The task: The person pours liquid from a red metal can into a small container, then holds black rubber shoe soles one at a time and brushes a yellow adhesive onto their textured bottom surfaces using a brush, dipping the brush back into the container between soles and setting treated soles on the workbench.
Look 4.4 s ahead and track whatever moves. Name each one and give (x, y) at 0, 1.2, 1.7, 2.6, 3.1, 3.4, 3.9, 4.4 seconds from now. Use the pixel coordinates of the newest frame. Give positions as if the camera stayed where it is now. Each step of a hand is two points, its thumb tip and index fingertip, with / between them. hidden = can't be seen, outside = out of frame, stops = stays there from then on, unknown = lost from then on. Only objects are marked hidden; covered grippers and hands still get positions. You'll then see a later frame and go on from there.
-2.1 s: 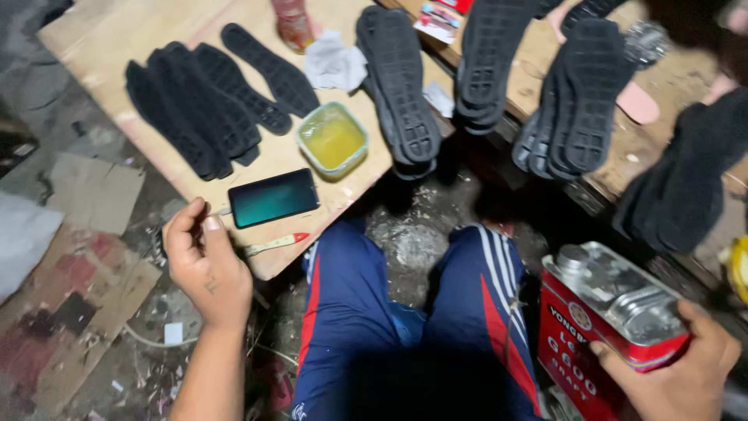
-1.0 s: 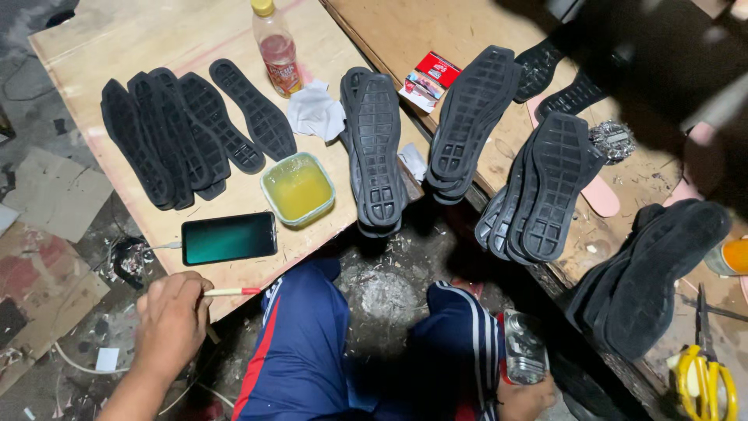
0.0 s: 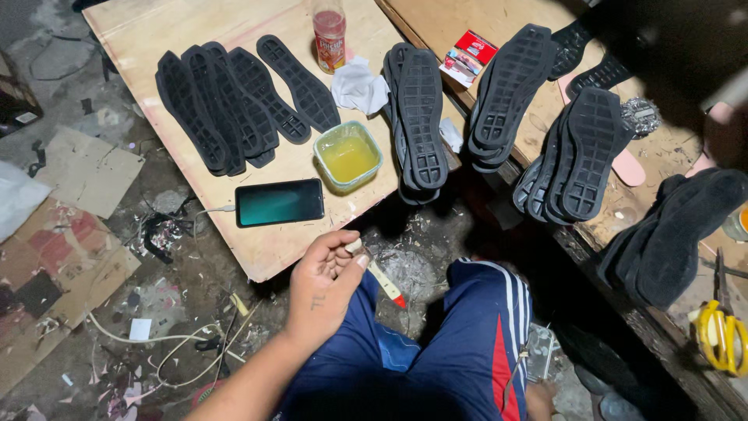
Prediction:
red metal can: (539, 354) (533, 371) (533, 371) hidden hidden hidden hidden hidden
cream brush with red tip: (376, 272) (655, 318) (700, 312) (425, 266) (374, 145) (354, 138) (346, 134) (347, 137)
black rubber shoe sole: (685, 234) (685, 234) (683, 231) (282, 284) (267, 295) (244, 297) stops
left hand: (362, 263)/(356, 236) (335, 318)/(342, 324) (359, 308)/(368, 308) (252, 261)/(302, 248) (239, 277)/(286, 248) (212, 278)/(283, 253) (204, 275)/(278, 254) (214, 275)/(283, 255)
right hand: (521, 363)/(555, 374) (615, 304)/(655, 277) (659, 294)/(669, 294) (428, 245)/(404, 243) (380, 144)/(381, 137) (359, 147)/(363, 141) (357, 144)/(355, 134) (351, 150)/(354, 140)

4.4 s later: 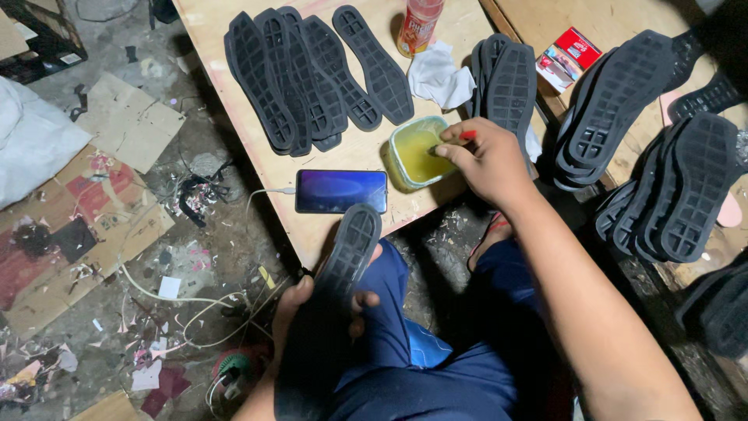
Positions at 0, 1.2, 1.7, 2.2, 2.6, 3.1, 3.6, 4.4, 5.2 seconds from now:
cream brush with red tip: (456, 141) (501, 182) (558, 300) (559, 310) (554, 314) (570, 306) (556, 318) (568, 334) (552, 286)
black rubber shoe sole: (327, 306) (360, 311) (404, 333) (421, 344) (436, 341) (419, 347) (416, 343) (401, 339) (414, 337)
left hand: (302, 277)/(362, 258) (338, 290)/(370, 231) (382, 314)/(421, 248) (406, 337)/(438, 261) (416, 342)/(446, 268) (407, 330)/(446, 265) (399, 324)/(440, 261) (390, 315)/(432, 254) (410, 326)/(442, 261)
right hand: (443, 152)/(449, 141) (493, 185)/(490, 173) (536, 304)/(547, 290) (533, 317)/(546, 306) (530, 316)/(541, 306) (549, 309)/(564, 301) (531, 319)/(548, 309) (532, 324)/(544, 313) (524, 284)/(530, 269)

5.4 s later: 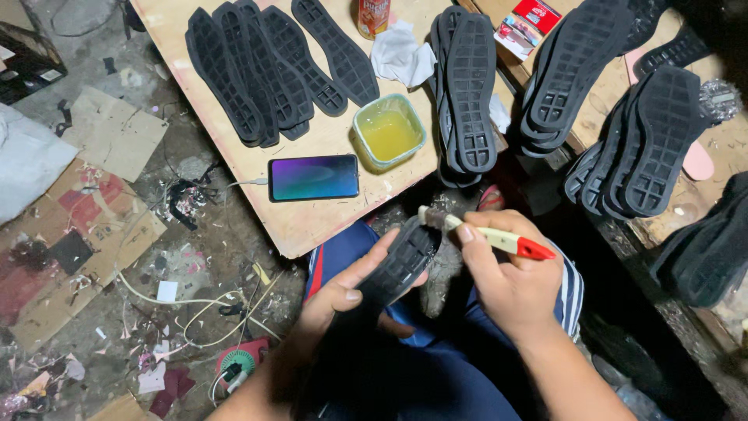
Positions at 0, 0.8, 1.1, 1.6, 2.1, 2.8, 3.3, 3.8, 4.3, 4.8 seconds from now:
cream brush with red tip: (486, 235) (402, 118) (404, 105) (461, 137) (443, 177) (451, 194) (487, 188) (461, 220) (487, 208) (486, 173)
black rubber shoe sole: (365, 304) (325, 284) (319, 275) (333, 267) (367, 258) (368, 266) (365, 272) (372, 274) (360, 271) (357, 277)
left hand: (358, 294)/(400, 233) (308, 255)/(339, 209) (301, 249)/(334, 201) (324, 241)/(347, 190) (359, 238)/(377, 181) (359, 254)/(380, 192) (360, 264)/(385, 201) (361, 268)/(385, 200) (345, 263)/(377, 199) (339, 261)/(375, 209)
right hand: (468, 234)/(473, 222) (388, 128)/(399, 114) (393, 119)/(401, 107) (460, 122)/(446, 131) (414, 185)/(419, 169) (426, 189)/(431, 175) (442, 192)/(450, 181) (436, 204)/(450, 193) (445, 204)/(452, 191) (451, 179)/(454, 163)

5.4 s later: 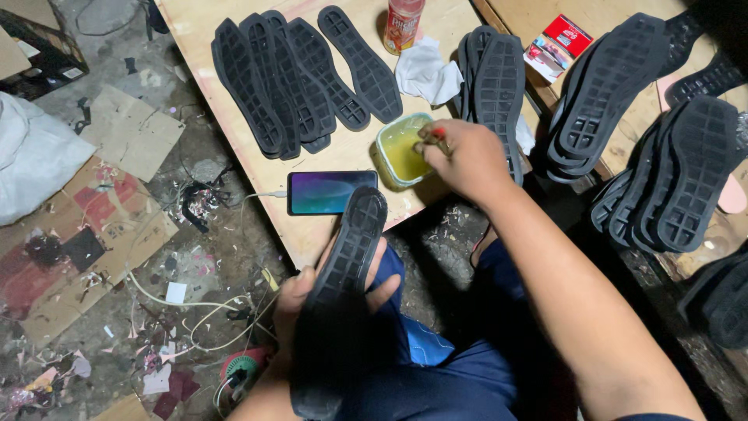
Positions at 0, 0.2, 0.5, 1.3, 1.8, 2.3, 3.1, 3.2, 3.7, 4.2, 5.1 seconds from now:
cream brush with red tip: (432, 138) (445, 149) (468, 166) (491, 228) (484, 274) (468, 323) (517, 297) (528, 269) (482, 319) (521, 222) (450, 160)
black rubber shoe sole: (340, 292) (342, 288) (358, 288) (370, 285) (382, 297) (389, 295) (402, 291) (398, 294) (398, 277) (389, 287) (335, 262)
left hand: (308, 273)/(358, 225) (316, 283)/(359, 221) (337, 294)/(374, 220) (341, 289)/(383, 214) (354, 306)/(397, 232) (363, 295)/(406, 236) (361, 316)/(415, 250) (360, 313)/(416, 249) (356, 301)/(418, 256) (345, 309)/(407, 242) (287, 280)/(356, 220)
right hand: (423, 147)/(425, 133) (436, 155)/(441, 140) (451, 176)/(452, 164) (479, 233)/(480, 216) (462, 279)/(471, 260) (448, 319)/(457, 302) (475, 299)/(480, 284) (492, 279)/(496, 264) (455, 319)/(463, 303) (492, 229)/(495, 213) (439, 166)/(441, 149)

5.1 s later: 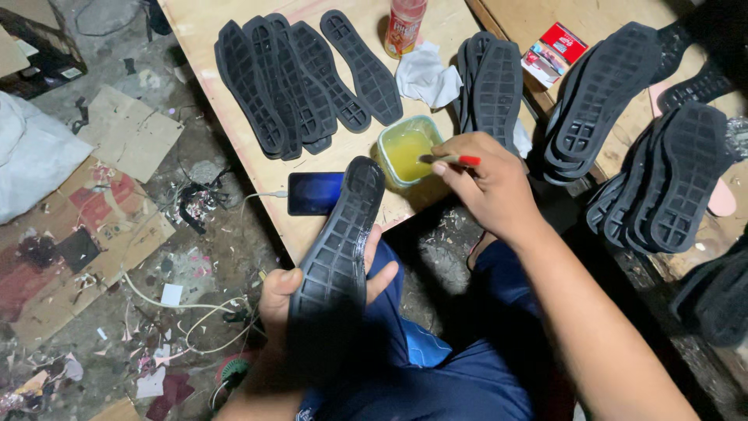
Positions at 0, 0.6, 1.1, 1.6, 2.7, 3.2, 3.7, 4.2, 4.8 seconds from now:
cream brush with red tip: (450, 159) (504, 135) (492, 243) (499, 303) (519, 344) (492, 350) (535, 201) (429, 145) (482, 174)
black rubber shoe sole: (338, 257) (357, 268) (384, 257) (409, 261) (422, 244) (416, 233) (362, 252) (340, 247) (366, 232)
left hand: (291, 274)/(358, 217) (346, 292)/(359, 209) (339, 265)/(405, 215) (367, 273)/(431, 210) (381, 256)/(437, 190) (376, 256)/(416, 174) (346, 263)/(372, 200) (351, 282)/(353, 232) (386, 257)/(372, 211)
right hand: (440, 165)/(441, 148) (483, 144)/(480, 129) (480, 253)/(477, 234) (469, 304)/(478, 288) (476, 329)/(488, 318) (464, 343)/(471, 330) (501, 208)/(506, 190) (420, 154)/(424, 143) (474, 169)/(469, 169)

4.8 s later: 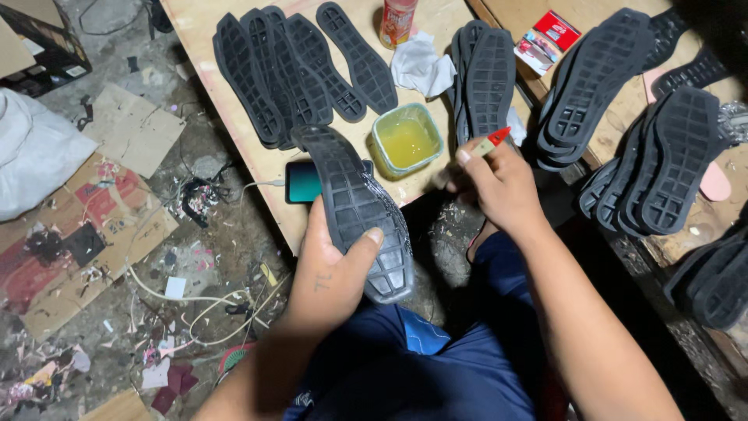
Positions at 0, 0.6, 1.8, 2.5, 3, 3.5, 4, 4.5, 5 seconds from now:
cream brush with red tip: (472, 157) (499, 228) (502, 304) (540, 265) (523, 267) (483, 293) (487, 329) (549, 239) (528, 197)
black rubber shoe sole: (356, 210) (380, 206) (367, 195) (358, 230) (343, 238) (338, 239) (336, 236) (352, 236) (434, 240)
left hand: (376, 234)/(362, 191) (401, 240)/(386, 189) (390, 232)/(366, 179) (381, 237)/(386, 218) (387, 246)/(402, 234) (394, 251)/(403, 240) (387, 247)/(397, 236) (385, 245)/(392, 225) (456, 327)/(439, 328)
right hand: (464, 151)/(459, 152) (478, 238)/(487, 219) (463, 301)/(465, 285) (507, 268)/(513, 251) (490, 265)/(494, 256) (459, 280)/(466, 266) (451, 315)/(451, 304) (516, 232)/(518, 218) (472, 251)/(525, 164)

